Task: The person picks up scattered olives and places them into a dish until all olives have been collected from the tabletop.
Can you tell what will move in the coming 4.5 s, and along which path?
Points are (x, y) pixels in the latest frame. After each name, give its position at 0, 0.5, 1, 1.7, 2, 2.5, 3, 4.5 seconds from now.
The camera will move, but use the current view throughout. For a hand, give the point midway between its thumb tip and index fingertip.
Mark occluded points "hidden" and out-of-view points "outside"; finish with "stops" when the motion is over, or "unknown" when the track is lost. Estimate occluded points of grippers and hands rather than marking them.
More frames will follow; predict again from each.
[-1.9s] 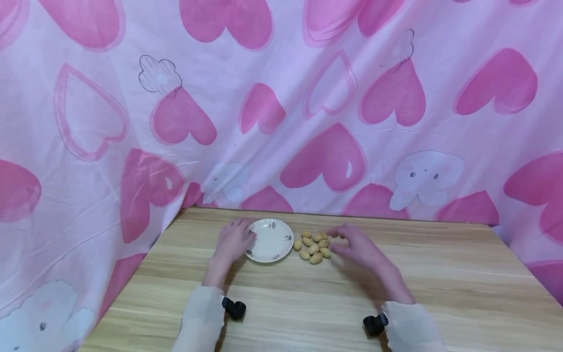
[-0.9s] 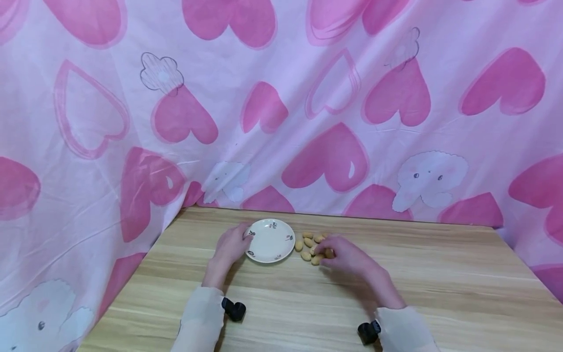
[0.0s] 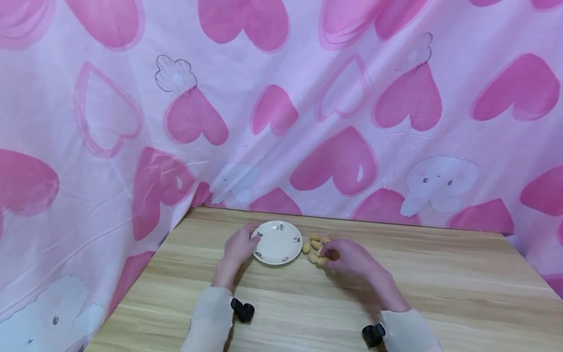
tan olive: (321, 261) (313, 250) (300, 243) (284, 235) (279, 235) (275, 238) stops
right hand: (324, 264) (315, 253) (301, 246) (286, 237) (280, 237) (277, 239) (288, 237) (320, 253)

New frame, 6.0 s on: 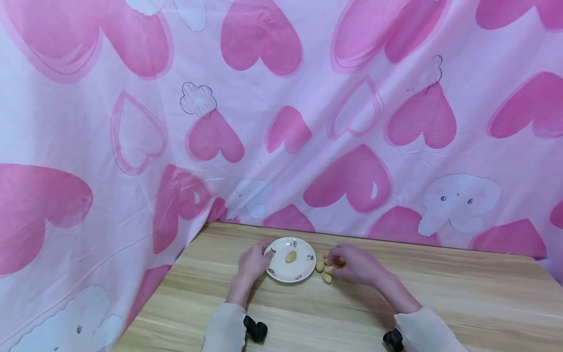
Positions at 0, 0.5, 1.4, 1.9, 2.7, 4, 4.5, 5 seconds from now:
tan olive: (329, 269) (317, 265) (296, 264) (296, 260) stops
tan olive: hidden (351, 279) (351, 279) (351, 279) (351, 279) (350, 275) (351, 273) (342, 263)
right hand: (333, 272) (318, 267) (298, 266) (302, 263) (329, 263) (352, 277) (354, 276) (343, 267)

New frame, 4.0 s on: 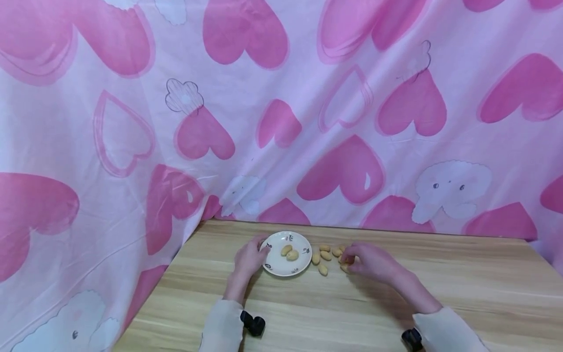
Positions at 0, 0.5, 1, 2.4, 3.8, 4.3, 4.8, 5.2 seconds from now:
tan olive: (345, 267) (346, 265) (337, 256) (294, 259) stops
right hand: (347, 269) (349, 268) (337, 260) (296, 261) (326, 249) (337, 253) (342, 259) (343, 259)

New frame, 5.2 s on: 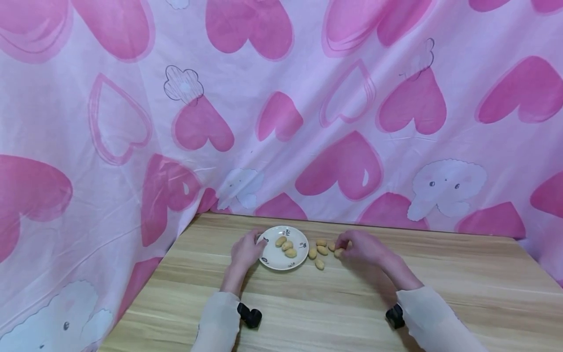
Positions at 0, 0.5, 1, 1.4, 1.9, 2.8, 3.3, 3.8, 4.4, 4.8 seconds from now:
tan olive: (339, 252) (330, 249) (315, 249) (305, 249) (290, 253) (283, 257) stops
right hand: (340, 254) (331, 251) (316, 253) (304, 253) (290, 258) (280, 258) (292, 250) (307, 251) (317, 264) (318, 264)

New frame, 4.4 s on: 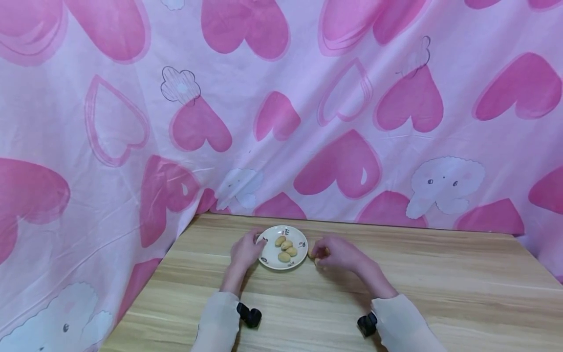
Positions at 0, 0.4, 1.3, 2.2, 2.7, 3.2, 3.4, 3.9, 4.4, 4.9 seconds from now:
tan olive: (318, 261) (317, 259) (304, 247) (296, 244) stops
tan olive: hidden hidden hidden hidden hidden hidden hidden (321, 249) (321, 248) (311, 241)
right hand: (316, 263) (317, 263) (303, 250) (296, 247) (304, 245) (312, 247) (316, 248) (321, 254) (321, 251) (310, 243)

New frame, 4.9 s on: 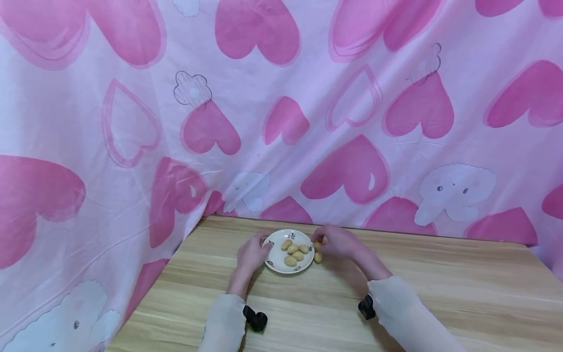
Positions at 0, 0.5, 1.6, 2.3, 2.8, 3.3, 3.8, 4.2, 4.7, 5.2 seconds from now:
tan olive: (318, 245) (307, 240) (298, 241) (298, 242) (298, 242) (298, 242) (298, 242) (298, 242) hidden hidden
tan olive: (318, 257) (318, 257) (318, 257) (318, 257) (318, 257) (318, 256) (319, 257) (317, 255) (300, 252) (287, 251)
right hand: (317, 248) (306, 241) (298, 240) (309, 245) (316, 252) (319, 259) (320, 259) (316, 257) (301, 256) (286, 254)

